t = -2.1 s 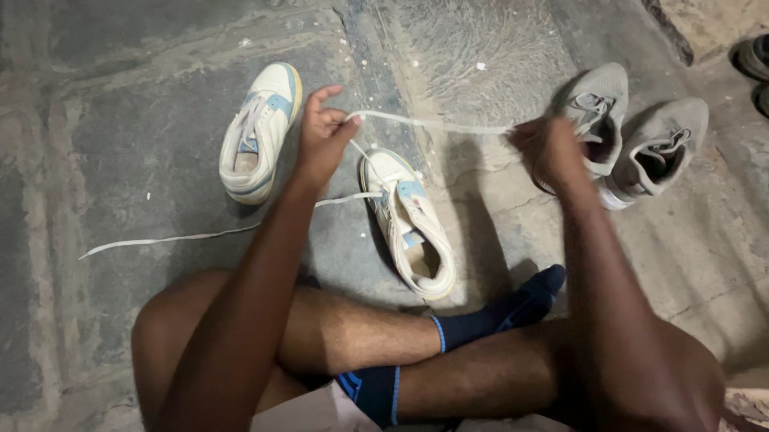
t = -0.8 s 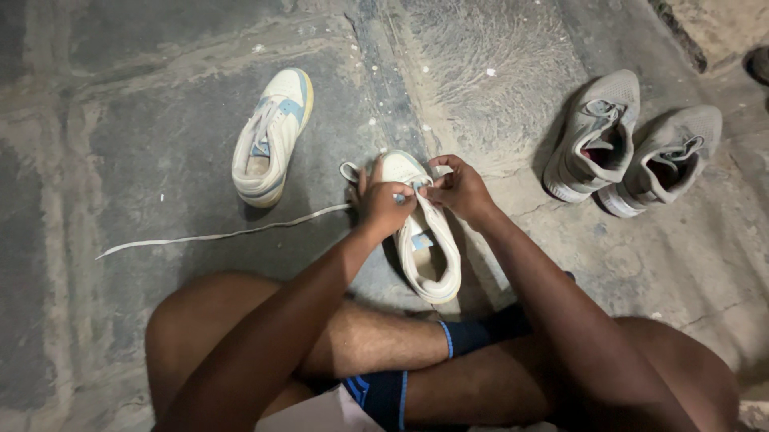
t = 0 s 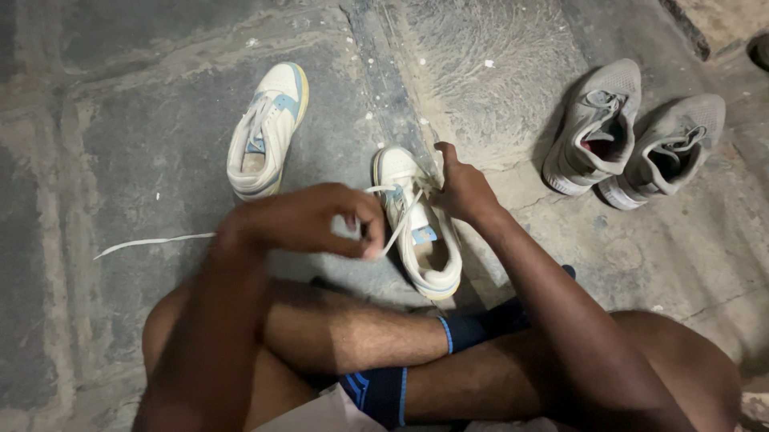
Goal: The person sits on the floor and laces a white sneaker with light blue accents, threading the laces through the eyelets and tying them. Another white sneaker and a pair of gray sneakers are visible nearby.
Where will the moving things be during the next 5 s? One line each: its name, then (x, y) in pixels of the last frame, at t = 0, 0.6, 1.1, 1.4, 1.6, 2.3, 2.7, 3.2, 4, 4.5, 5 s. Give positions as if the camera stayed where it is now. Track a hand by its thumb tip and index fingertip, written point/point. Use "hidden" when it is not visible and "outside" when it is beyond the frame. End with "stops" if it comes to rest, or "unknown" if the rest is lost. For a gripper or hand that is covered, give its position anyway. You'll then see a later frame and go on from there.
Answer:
white shoelace: (399, 222) (388, 221) (392, 203) (383, 189) (372, 174) (428, 158) (402, 145) (386, 189) (356, 104) (414, 175) (416, 176)
left hand: (362, 255)/(365, 252) (256, 371)/(284, 357) (387, 192)/(378, 182) (348, 152)/(346, 150) (247, 75)/(260, 68) (431, 137)/(461, 88) (402, 150)/(399, 155) (403, 157)/(402, 181) (324, 100)/(309, 72) (415, 223)/(405, 201) (422, 222)/(408, 198)
right hand: (433, 201)/(438, 145) (426, 202)/(429, 153) (422, 200)/(411, 169) (424, 199)/(414, 166) (425, 203)/(411, 162) (430, 180)/(437, 181) (600, 88)/(591, 81) (404, 182)/(395, 135) (487, 132)/(492, 127) (424, 175)/(425, 158) (417, 178)/(423, 154)

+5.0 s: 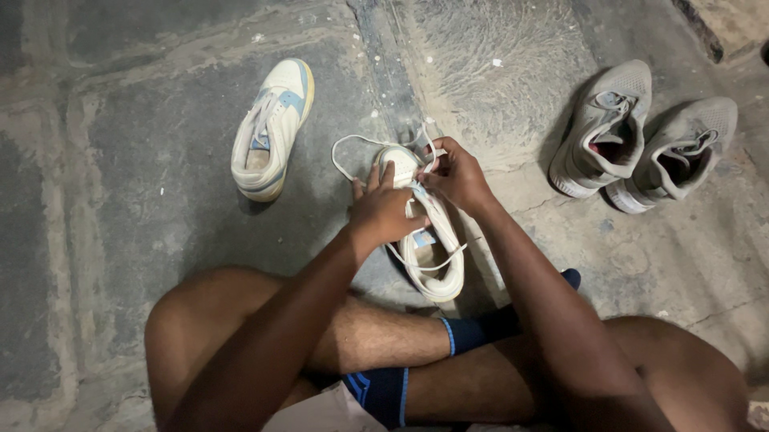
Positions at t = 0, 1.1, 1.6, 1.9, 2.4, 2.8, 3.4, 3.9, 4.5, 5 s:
white shoelace: (419, 175) (415, 180) (412, 187) (411, 187) (407, 193) (419, 232) (406, 198) stops
left hand: (424, 223)/(411, 197) (418, 194)/(410, 190) (405, 197)/(401, 194) (401, 185)/(395, 184) (406, 218)/(401, 185) (421, 227)/(422, 212) (397, 200)/(395, 194) stops
right hand: (421, 178)/(427, 154) (419, 186)/(432, 155) (432, 194)/(431, 141) (422, 192)/(417, 166) (417, 192)/(413, 185) (424, 191)/(419, 188) (425, 186)/(426, 181) (419, 195)/(413, 187) (415, 195)/(414, 186) (415, 199)/(417, 160)

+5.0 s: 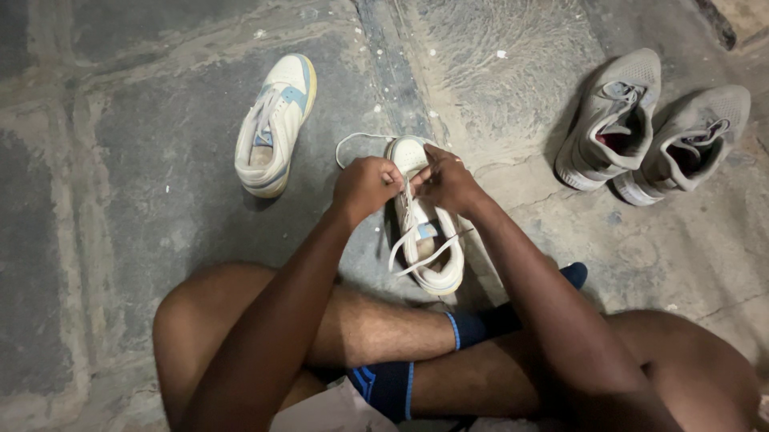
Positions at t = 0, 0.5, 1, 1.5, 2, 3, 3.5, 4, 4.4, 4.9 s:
white shoelace: (407, 190) (404, 185) (385, 172) (328, 161) (338, 170) (394, 175) (384, 182) (403, 193) (399, 193) (405, 203)
left hand: (401, 188)/(398, 183) (391, 188)/(387, 180) (327, 141)/(323, 138) (22, 77)/(87, 91) (94, 93)/(55, 65) (367, 161)/(361, 175) (328, 169)/(319, 156) (401, 186)/(388, 193) (387, 185)/(392, 195) (404, 214)/(378, 208)
right hand: (419, 192)/(421, 152) (432, 203)/(451, 137) (436, 196)/(454, 143) (434, 197)/(449, 153) (430, 196)/(446, 159) (440, 196)/(445, 195) (426, 197)/(443, 197) (424, 203)/(445, 192) (445, 204)/(447, 196) (435, 200)/(445, 194)

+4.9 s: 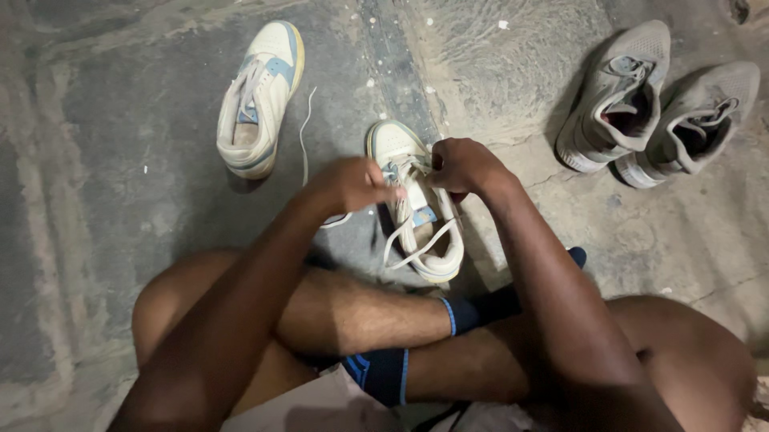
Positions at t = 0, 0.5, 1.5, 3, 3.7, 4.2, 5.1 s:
white shoelace: (398, 186) (404, 236) (392, 166) (430, 159) (404, 174) (407, 168) (401, 174)
left hand: (396, 198)/(369, 191) (406, 241)/(402, 242) (351, 135)/(366, 123) (384, 179)/(380, 186) (389, 184)/(383, 175) (394, 177)/(390, 175) (397, 192)/(375, 162)
right hand: (429, 183)/(439, 176) (420, 182)/(439, 177) (422, 169)/(428, 156) (502, 45)/(506, 74) (420, 187)/(433, 173) (416, 188)/(430, 179) (411, 189)/(425, 167)

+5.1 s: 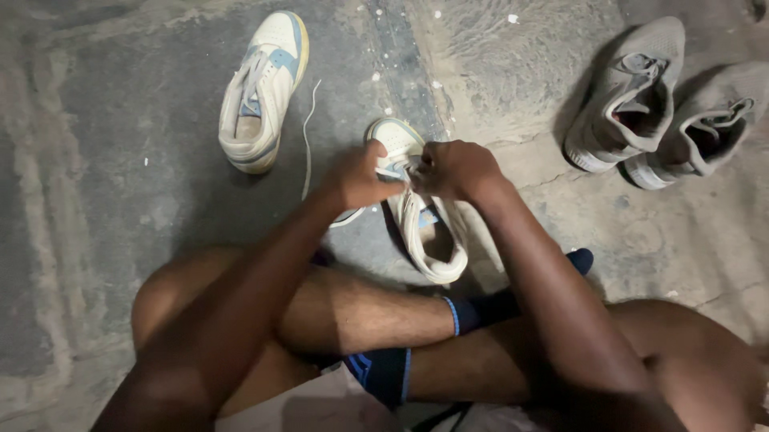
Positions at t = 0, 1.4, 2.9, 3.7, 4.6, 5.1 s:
white sneaker with light blue accents: (419, 202) (392, 176) (377, 175) (360, 239) stops
white shoelace: (406, 170) (420, 127) (368, 119) (414, 137) (418, 137) (424, 115)
left hand: (402, 188)/(380, 158) (407, 186)/(393, 111) (247, 24)/(278, 33) (494, 319)/(523, 259) (403, 78)/(414, 67) (465, 68)/(469, 25)
right hand: (416, 185)/(430, 163) (435, 127)/(436, 103) (414, 155)/(426, 108) (443, 97)/(434, 118) (476, 78)/(455, 53) (482, 80)/(470, 65)

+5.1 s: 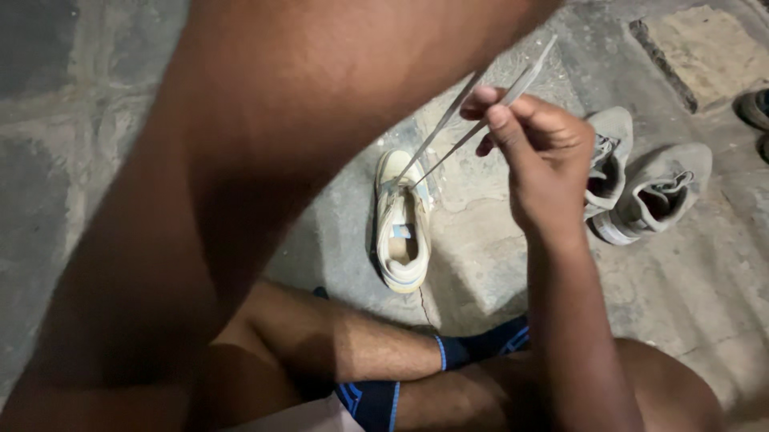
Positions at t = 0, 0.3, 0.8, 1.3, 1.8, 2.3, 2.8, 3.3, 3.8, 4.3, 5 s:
white sneaker with light blue accents: (401, 221) (401, 221) (401, 221) (401, 221) (401, 221) (407, 199) (409, 195) (416, 194) stops
white shoelace: (447, 138) (433, 154) (465, 136) (445, 133) (427, 163) (400, 159) (410, 166) stops
left hand: (486, 101)/(491, 69) (502, 122)/(518, 80) (448, 82)/outside (410, 139)/(413, 138) (223, 86)/(176, 96) (410, 161)/(407, 145) (404, 178)/(399, 143) (404, 187)/(405, 180) (402, 194)/(401, 148) (410, 184)/(403, 165) (419, 178)/(414, 153)
right hand: (496, 113)/(486, 101) (472, 121)/(462, 113) (480, 108)/(464, 100) (479, 107)/(465, 103) (665, 55)/(639, 49) (452, 171)/(441, 160) (426, 172)/(423, 163) (428, 173)/(423, 156) (418, 170)/(415, 164) (433, 162)/(434, 152) (424, 168)/(425, 156)

